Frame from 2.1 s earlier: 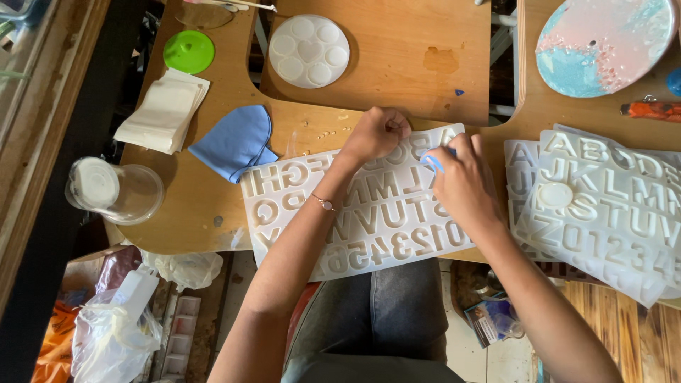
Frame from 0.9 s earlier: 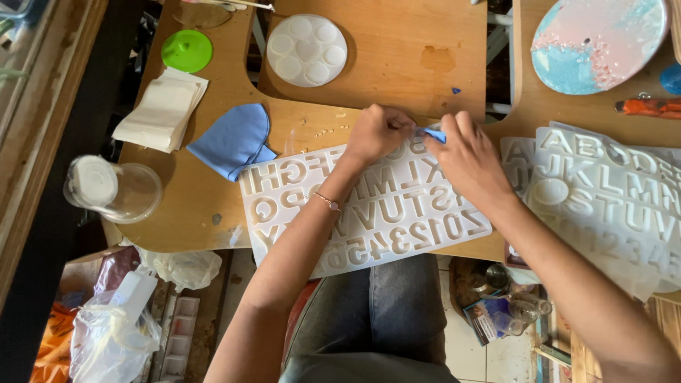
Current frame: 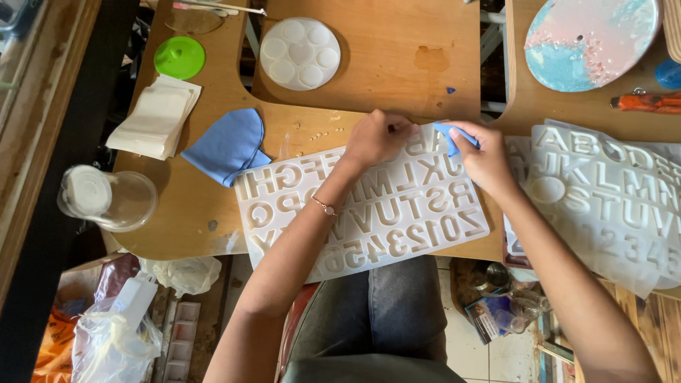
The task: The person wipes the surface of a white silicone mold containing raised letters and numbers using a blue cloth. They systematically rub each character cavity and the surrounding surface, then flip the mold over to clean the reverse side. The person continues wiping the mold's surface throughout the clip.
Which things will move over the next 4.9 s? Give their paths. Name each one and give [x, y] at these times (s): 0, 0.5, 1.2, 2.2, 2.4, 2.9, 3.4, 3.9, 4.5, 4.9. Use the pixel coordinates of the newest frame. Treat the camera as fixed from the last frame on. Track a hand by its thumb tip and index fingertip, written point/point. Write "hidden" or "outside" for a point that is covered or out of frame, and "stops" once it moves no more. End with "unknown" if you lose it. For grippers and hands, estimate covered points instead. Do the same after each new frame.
small crumpled blue cloth: [452, 137] [452, 139] [449, 132] [436, 146] [435, 159] [432, 153] [435, 145] [448, 163] [436, 148] [430, 165]
right hand: [451, 131]/[441, 123] [450, 135]/[442, 127] [455, 130]/[428, 122] [443, 152]/[428, 155] [442, 156]/[428, 154] [431, 147]/[424, 144] [443, 156]/[426, 148] [432, 161]/[425, 153] [441, 152]/[426, 138] [436, 176]/[424, 155]

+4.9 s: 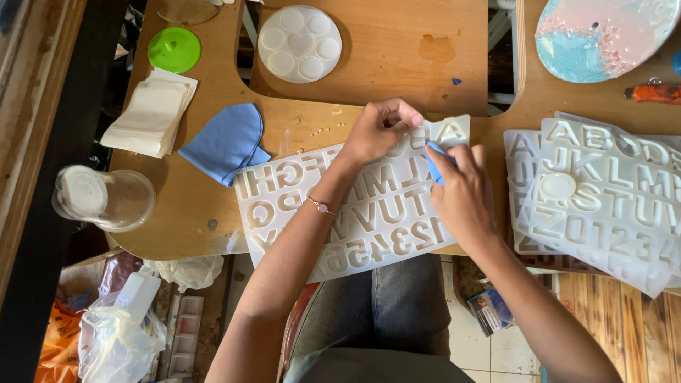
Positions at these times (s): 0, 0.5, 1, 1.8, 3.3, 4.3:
small crumpled blue cloth: [436, 162] [442, 153] [450, 168] [441, 171] [428, 162] [429, 159]
left hand: [419, 123]/[419, 122] [418, 120]/[414, 123] [420, 131]/[421, 131] [418, 163]/[423, 120] [413, 160]/[419, 121] [409, 160]/[415, 110]
right hand: [443, 173]/[430, 151] [439, 144]/[423, 139] [455, 160]/[441, 146] [441, 163]/[435, 147] [422, 153]/[419, 145] [428, 163]/[422, 145]

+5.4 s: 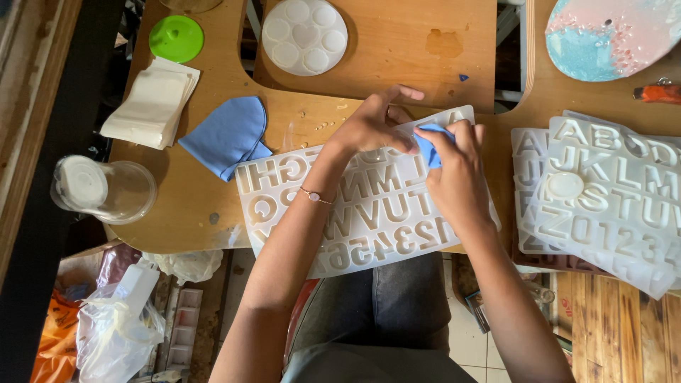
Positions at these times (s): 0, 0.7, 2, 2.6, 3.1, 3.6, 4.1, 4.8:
white silicone alphabet mold with mirrored letters: [366, 194] [365, 196] [374, 216] [359, 220] [363, 207] [361, 208] [360, 210] [366, 209]
small crumpled blue cloth: [431, 145] [454, 141] [500, 171] [380, 137] [422, 142] [392, 161] [386, 169] [476, 159]
left hand: [413, 156]/[421, 103] [428, 123]/[426, 121] [203, 244]/[215, 239] [273, 211]/[269, 179] [282, 199]/[269, 166] stops
right hand: [444, 158]/[422, 134] [456, 139]/[445, 125] [498, 148]/[495, 136] [399, 149]/[376, 135] [420, 144]/[404, 140] [404, 169]/[384, 166] [401, 176]/[374, 172] [493, 170]/[467, 159]

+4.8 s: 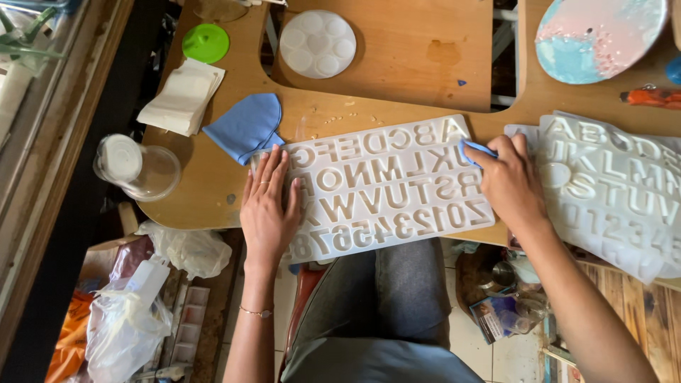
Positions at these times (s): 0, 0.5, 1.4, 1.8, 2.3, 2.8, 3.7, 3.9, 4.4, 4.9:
white silicone alphabet mold with mirrored letters: [371, 189] [372, 195] [366, 175] stops
small crumpled blue cloth: [473, 152] [487, 199] [497, 171] [468, 136] [455, 157] [458, 147] [480, 156] [475, 158] [480, 153] [463, 150]
left hand: [298, 182]/[288, 152] [272, 216]/[257, 217] [369, 161]/[350, 134] [457, 174]/[447, 134] [454, 175]/[447, 135] [454, 180]/[448, 140] unknown
right hand: [489, 163]/[465, 153] [496, 217]/[483, 188] [488, 174]/[482, 164] [472, 149]/[462, 137] [464, 158]/[455, 162] [462, 149]/[468, 162] [487, 166]/[482, 165] [479, 159]/[485, 171] [481, 156]/[483, 164] [465, 153]/[461, 152]

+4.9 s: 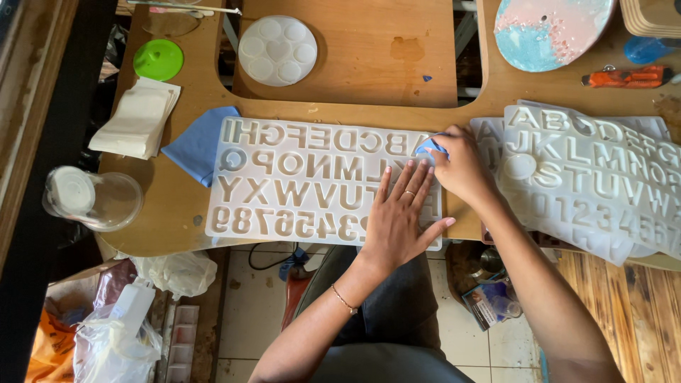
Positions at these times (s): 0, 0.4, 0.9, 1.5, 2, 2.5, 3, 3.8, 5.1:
small crumpled blue cloth: [430, 147] [426, 149] [474, 161] [450, 178] [442, 177] [457, 144] [426, 155] [454, 143] [461, 158]
right hand: [432, 149]/[428, 148] [424, 154]/[422, 155] [466, 133]/[467, 159] [446, 176]/[437, 164] [441, 179]/[432, 166] [450, 148]/[441, 132] [428, 161]/[415, 151] [453, 143]/[444, 133] [445, 155]/[450, 163]

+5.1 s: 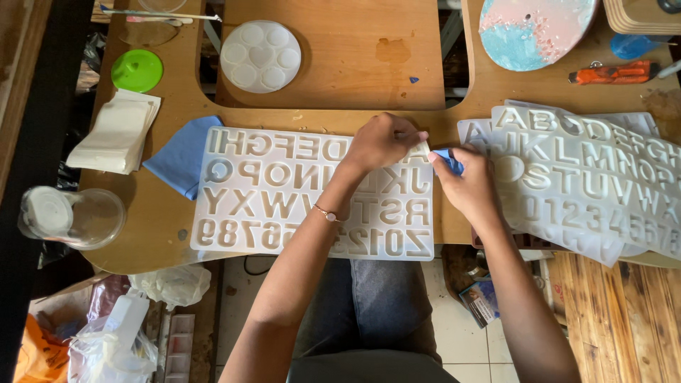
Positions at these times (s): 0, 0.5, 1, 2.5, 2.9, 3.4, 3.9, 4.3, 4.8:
small crumpled blue cloth: [448, 161] [445, 166] [449, 170] [448, 166] [446, 166] [448, 167] [438, 167] [439, 173] [443, 165]
left hand: [420, 139]/[420, 141] [423, 134]/[421, 143] [428, 167]/[425, 141] [432, 132]/[419, 144] [427, 130]/[417, 145] stops
right hand: [432, 158]/[438, 167] [438, 153]/[432, 167] [430, 155]/[435, 166] [434, 153]/[434, 165] [434, 153]/[434, 163] [438, 156]/[435, 169] [438, 164]/[425, 151] [437, 166]/[431, 161] [441, 165]/[436, 152]

